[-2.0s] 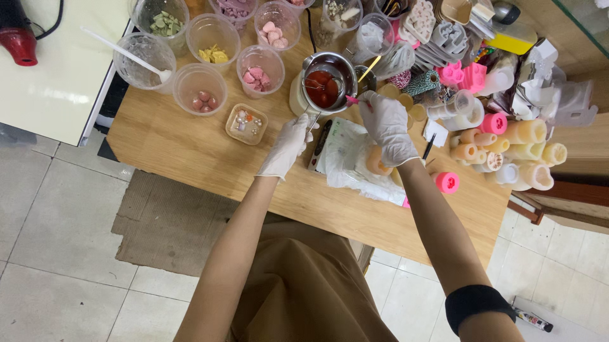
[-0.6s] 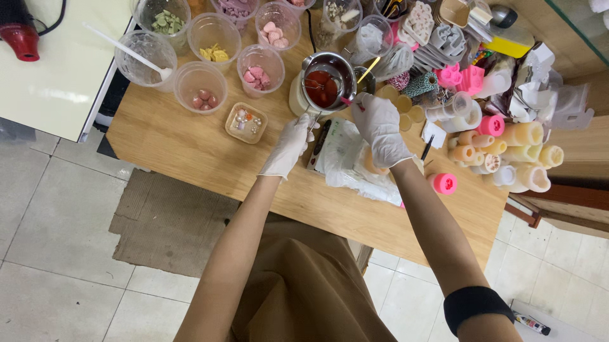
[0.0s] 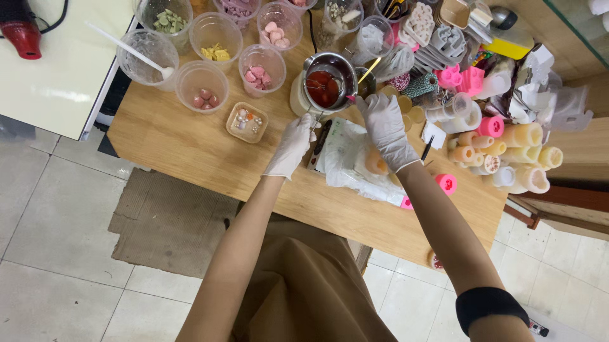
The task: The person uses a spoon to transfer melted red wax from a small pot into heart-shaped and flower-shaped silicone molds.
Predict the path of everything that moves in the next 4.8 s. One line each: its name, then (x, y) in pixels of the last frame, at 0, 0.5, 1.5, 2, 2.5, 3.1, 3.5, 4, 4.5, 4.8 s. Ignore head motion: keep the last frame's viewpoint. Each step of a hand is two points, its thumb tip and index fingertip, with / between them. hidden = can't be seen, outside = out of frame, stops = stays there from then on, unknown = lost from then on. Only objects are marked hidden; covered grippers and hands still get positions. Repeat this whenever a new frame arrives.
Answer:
slim pink plastic tool: (352, 99) (367, 73) (355, 89) (350, 94) (349, 91) (359, 84) (357, 91) (353, 100) (355, 99) (350, 101)
right hand: (363, 106)/(360, 97) (369, 71)/(376, 70) (362, 88)/(369, 84) (356, 93)/(362, 89) (358, 80)/(366, 83) (363, 84)/(367, 82) (365, 94)/(369, 91) (356, 101)/(363, 99) (356, 100)/(360, 93) (353, 101)/(361, 93)

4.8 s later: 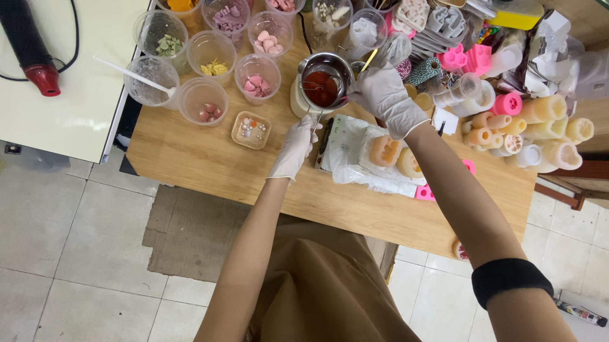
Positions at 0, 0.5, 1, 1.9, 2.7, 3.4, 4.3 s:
slim pink plastic tool: (345, 99) (339, 94) (345, 99) (343, 89) (358, 96) (342, 96) (351, 84)
right hand: (349, 99)/(355, 90) (348, 84)/(353, 79) (354, 102)/(353, 98) (346, 89)/(359, 93) (366, 96)/(377, 99) (348, 95)/(356, 100) (359, 83)/(363, 81)

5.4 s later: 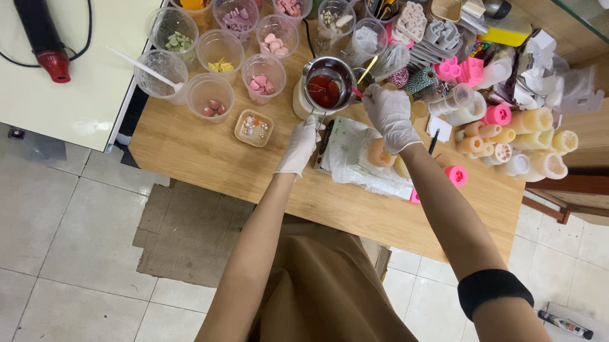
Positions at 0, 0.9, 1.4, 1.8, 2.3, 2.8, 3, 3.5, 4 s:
slim pink plastic tool: (359, 93) (352, 97) (348, 98) (360, 98) (353, 92) (345, 81) (351, 88) (363, 91) (457, 101)
right hand: (362, 99)/(364, 96) (355, 100)/(361, 100) (361, 98)/(363, 97) (372, 97)/(374, 96) (364, 81)/(371, 77) (351, 82)/(356, 80) (360, 92)/(362, 88) (367, 94)/(370, 92) (458, 111)/(455, 111)

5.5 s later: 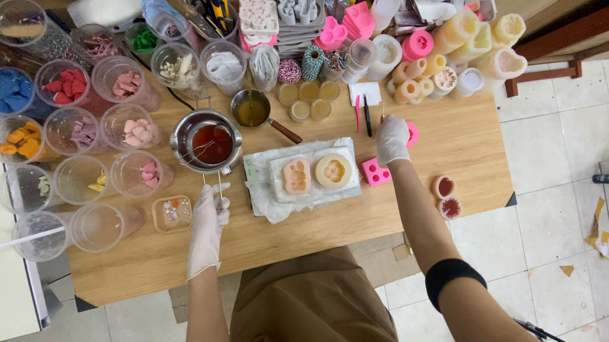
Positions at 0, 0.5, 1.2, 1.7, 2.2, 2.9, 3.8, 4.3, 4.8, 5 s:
small steel melting pot: (207, 142) (205, 139) (201, 132) (198, 128) (199, 129) (198, 133) (204, 130) (205, 134) (207, 141) (205, 142)
small metal spoon: (383, 112) (367, 107) (176, 145) (158, 146) (161, 146) (183, 156) (170, 144) (190, 151) (335, 118) (372, 124)
left hand: (206, 186)/(226, 186) (201, 185)/(223, 185) (201, 177)/(222, 178) (199, 177)/(221, 177) (203, 177)/(222, 180) (200, 181)/(221, 183) (206, 178)/(224, 180) (207, 182)/(226, 184) (207, 190)/(222, 192) (210, 195)/(218, 197)
right hand: (381, 126)/(384, 127) (356, 106)/(364, 106) (180, 151)/(177, 143) (161, 136)/(156, 123) (161, 146)/(159, 135) (172, 141)/(178, 134) (181, 131)/(178, 132) (195, 141)/(193, 136) (334, 116)/(337, 116) (372, 116)/(374, 116)

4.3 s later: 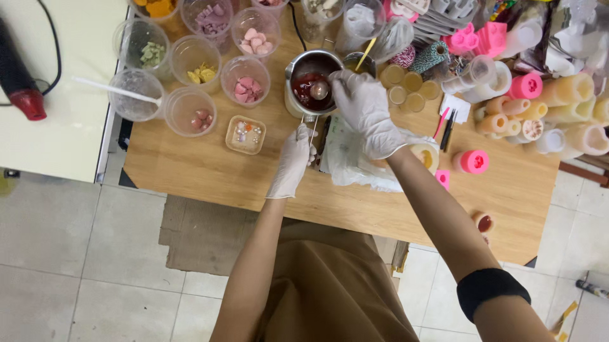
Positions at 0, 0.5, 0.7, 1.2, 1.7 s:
small metal spoon: (322, 89) (460, 120) (459, 145) (454, 140) (449, 134)
black tweezers: (447, 130) (447, 130) (447, 130) (436, 136) (463, 113)
left hand: (304, 127)/(316, 136) (305, 133)/(313, 141) (311, 138)/(311, 144) (312, 130)/(303, 117) (333, 126)/(334, 99)
right hand: (336, 81)/(334, 76) (465, 118)/(462, 119) (465, 137)/(465, 139) (434, 129)/(443, 134) (479, 104)/(485, 104)

